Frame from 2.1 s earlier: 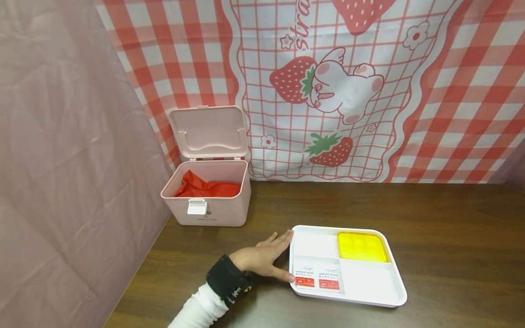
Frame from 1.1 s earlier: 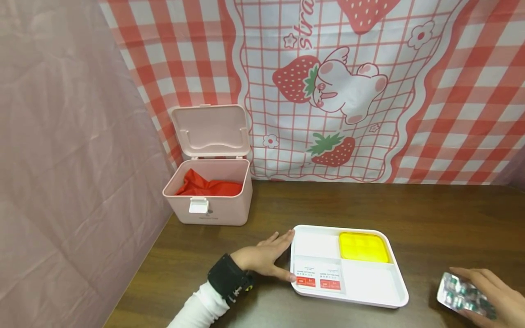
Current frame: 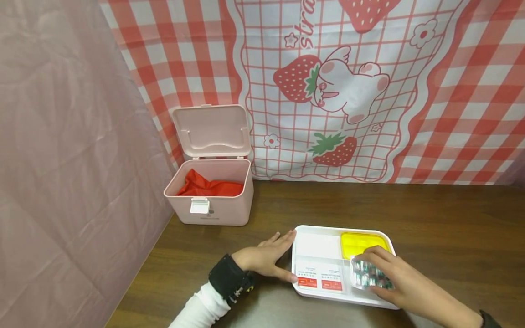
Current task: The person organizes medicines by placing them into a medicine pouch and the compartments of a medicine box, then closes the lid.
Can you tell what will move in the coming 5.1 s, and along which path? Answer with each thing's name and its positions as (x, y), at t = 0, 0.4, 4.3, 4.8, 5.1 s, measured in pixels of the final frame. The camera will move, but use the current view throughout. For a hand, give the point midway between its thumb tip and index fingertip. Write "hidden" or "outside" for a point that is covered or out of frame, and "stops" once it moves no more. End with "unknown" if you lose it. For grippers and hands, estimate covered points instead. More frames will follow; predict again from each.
capsule blister pack: (371, 273) (368, 281) (371, 286) stops

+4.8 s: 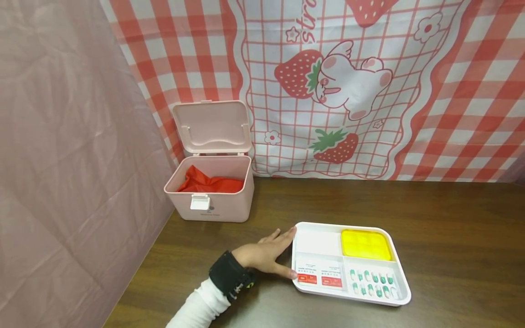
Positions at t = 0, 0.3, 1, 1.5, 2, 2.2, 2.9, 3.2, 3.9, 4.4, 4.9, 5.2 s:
small pink pill case: hidden hidden (413, 241) (358, 236) (330, 238) (325, 238) (325, 240) stops

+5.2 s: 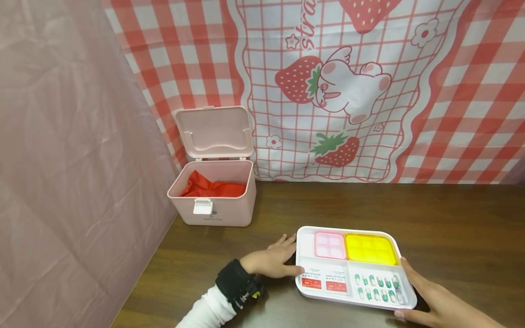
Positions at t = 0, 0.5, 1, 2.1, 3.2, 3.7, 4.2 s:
capsule blister pack: (377, 288) (377, 288) (367, 281) (280, 201) (229, 182) (227, 185) (227, 188)
small pink pill case: (330, 245) (330, 245) (321, 239) (245, 171) (200, 161) (201, 165) (203, 168)
white compartment tray: (350, 266) (349, 266) (341, 260) (259, 187) (210, 174) (210, 176) (211, 179)
left hand: (308, 252) (304, 253) (299, 248) (223, 179) (178, 170) (179, 172) (181, 174)
right hand: (402, 280) (403, 279) (392, 272) (300, 194) (242, 177) (240, 179) (239, 183)

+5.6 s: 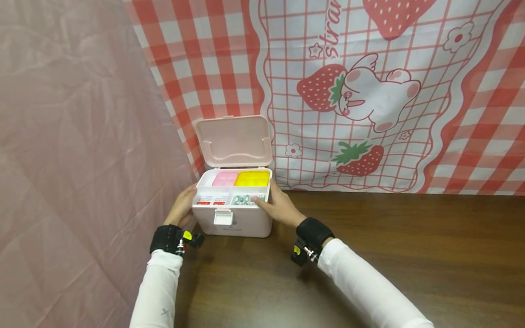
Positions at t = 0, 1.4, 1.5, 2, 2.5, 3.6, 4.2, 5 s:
capsule blister pack: (245, 200) (265, 216) (266, 217) (274, 227) (285, 235) (331, 260) (370, 275) (411, 286)
small pink pill case: (225, 179) (236, 190) (237, 191) (241, 198) (249, 205) (286, 220) (318, 227) (350, 232)
white compartment tray: (233, 190) (247, 202) (248, 203) (252, 211) (262, 220) (302, 238) (338, 248) (373, 255)
pink medicine box with hinged lid: (234, 207) (248, 221) (249, 223) (257, 235) (268, 247) (313, 271) (350, 281) (386, 288)
left hand: (204, 185) (213, 196) (213, 198) (217, 206) (225, 213) (260, 223) (291, 215) (321, 214)
right hand: (264, 187) (290, 183) (290, 183) (295, 188) (307, 195) (351, 215) (391, 226) (432, 234)

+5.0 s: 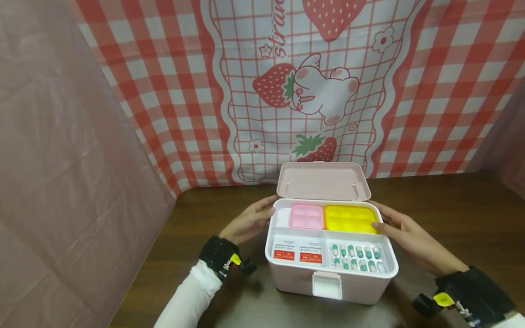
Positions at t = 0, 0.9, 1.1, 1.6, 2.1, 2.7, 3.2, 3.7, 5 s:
capsule blister pack: (358, 258) (369, 252) stops
white compartment tray: (327, 235) (338, 231) stops
pink medicine box with hinged lid: (330, 258) (341, 255) (341, 254) (341, 253) stops
left hand: (282, 203) (290, 201) (291, 200) (291, 199) (291, 197) (292, 196) (291, 193) (290, 190) (288, 196)
right hand: (374, 211) (383, 207) (383, 206) (381, 198) (381, 188) (381, 184) (381, 180) (383, 179) (406, 203)

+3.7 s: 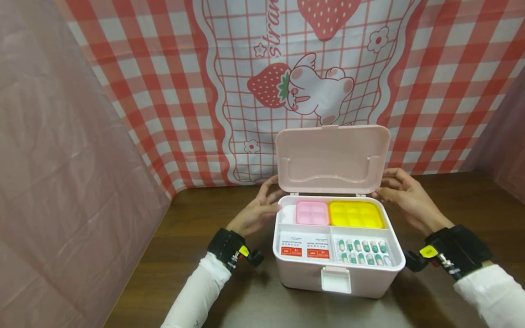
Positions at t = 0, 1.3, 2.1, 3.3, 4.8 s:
pink medicine box with hinged lid: (336, 252) (336, 252) (336, 246) (337, 241) (336, 239)
left hand: (285, 191) (282, 197) (281, 225) (327, 272) (333, 263)
right hand: (378, 180) (401, 204) (402, 237) (355, 271) (350, 265)

